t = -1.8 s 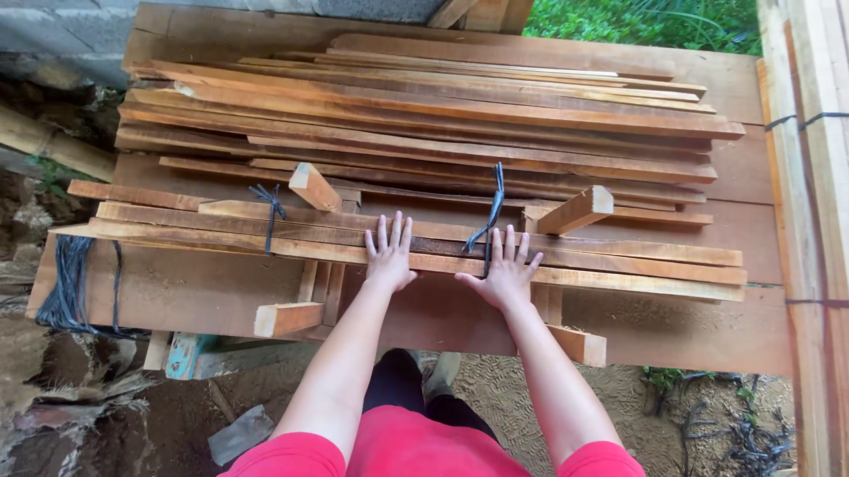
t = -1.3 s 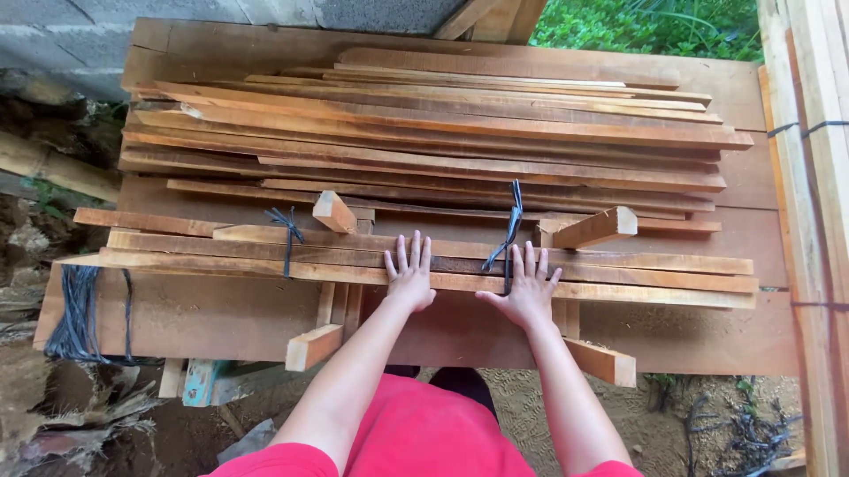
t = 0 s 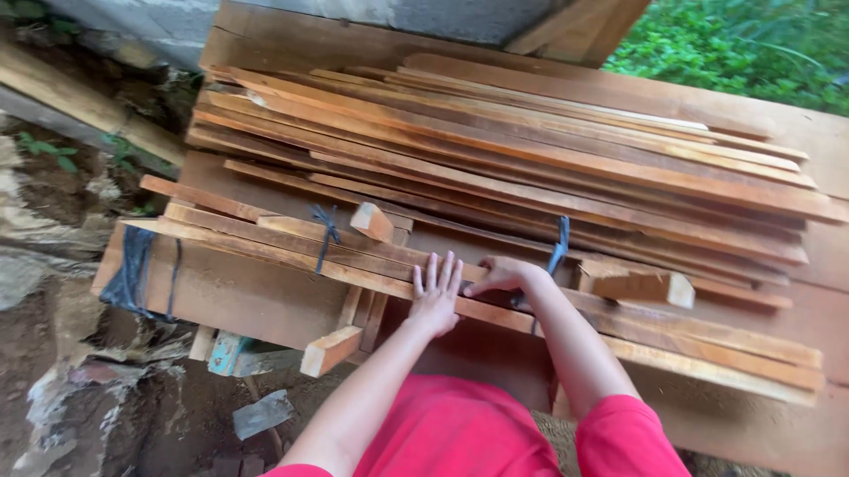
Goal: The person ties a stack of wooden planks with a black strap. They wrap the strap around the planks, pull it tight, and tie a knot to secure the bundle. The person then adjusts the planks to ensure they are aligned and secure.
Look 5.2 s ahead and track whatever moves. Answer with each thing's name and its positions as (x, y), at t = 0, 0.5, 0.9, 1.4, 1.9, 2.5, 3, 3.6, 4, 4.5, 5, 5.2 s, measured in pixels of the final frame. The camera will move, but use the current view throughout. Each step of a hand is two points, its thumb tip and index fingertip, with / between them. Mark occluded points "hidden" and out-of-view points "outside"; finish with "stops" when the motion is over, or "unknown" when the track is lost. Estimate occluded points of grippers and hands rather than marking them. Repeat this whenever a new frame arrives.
bundle of wooden planks tied with black straps: (451, 284) (453, 281) (454, 302) (437, 330) (436, 334) (431, 328) (422, 312) (421, 318) (416, 309) (418, 314) (420, 328) (413, 325)
left hand: (455, 317)/(457, 263) (467, 324)/(456, 263) (457, 339)/(448, 288) (418, 343)/(435, 302) (421, 341)/(434, 305) (430, 351)/(429, 303) (394, 272)/(412, 304) (394, 283)/(410, 302) (395, 283)/(399, 305) (395, 292)/(397, 311) (403, 304)/(411, 333) (416, 293)/(432, 315)
right hand: (467, 301)/(481, 273) (465, 302)/(478, 279) (466, 317)/(483, 279) (459, 367)/(470, 321) (456, 364)/(473, 324) (448, 338)/(466, 319) (425, 284)/(443, 298) (422, 293)/(439, 314) (407, 306)/(424, 302) (420, 336)/(424, 296) (413, 315)/(435, 308) (410, 315)/(440, 319)

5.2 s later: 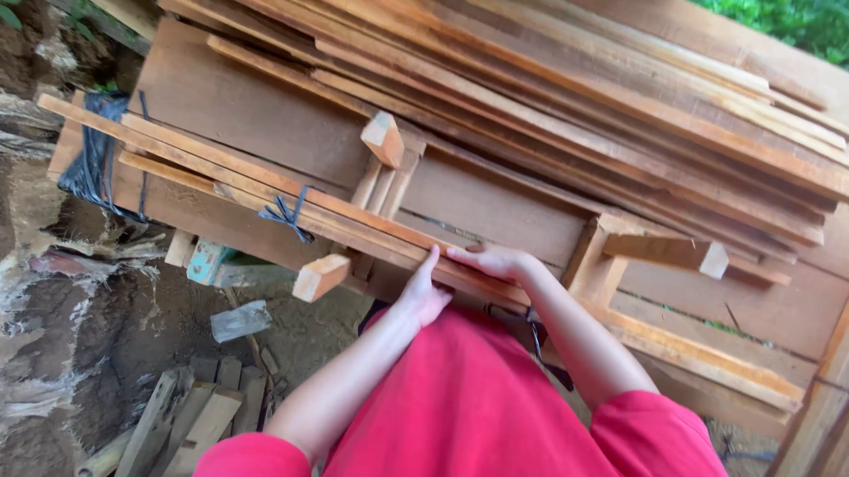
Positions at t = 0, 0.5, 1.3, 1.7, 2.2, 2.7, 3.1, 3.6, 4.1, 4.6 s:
bundle of wooden planks tied with black straps: (430, 262) (433, 266) (436, 271) (433, 274) (435, 280) (437, 278) (440, 275) (464, 242) stops
left hand: (440, 228)/(447, 252) (464, 265)/(454, 291) (471, 276)/(468, 296) (402, 255)/(413, 258) (402, 261)/(413, 263) (401, 262)/(412, 264) (409, 255)/(410, 264) (422, 231)/(411, 245) (401, 211)/(404, 234) (405, 211)/(404, 229)
right hand: (432, 253)/(457, 258) (488, 263)/(500, 276) (485, 292)/(496, 268) (471, 316)/(491, 274) (470, 324)/(493, 273) (499, 330)/(513, 288) (490, 327)/(515, 281) (517, 250)/(529, 242) (507, 255)/(531, 240) (512, 248)/(537, 237)

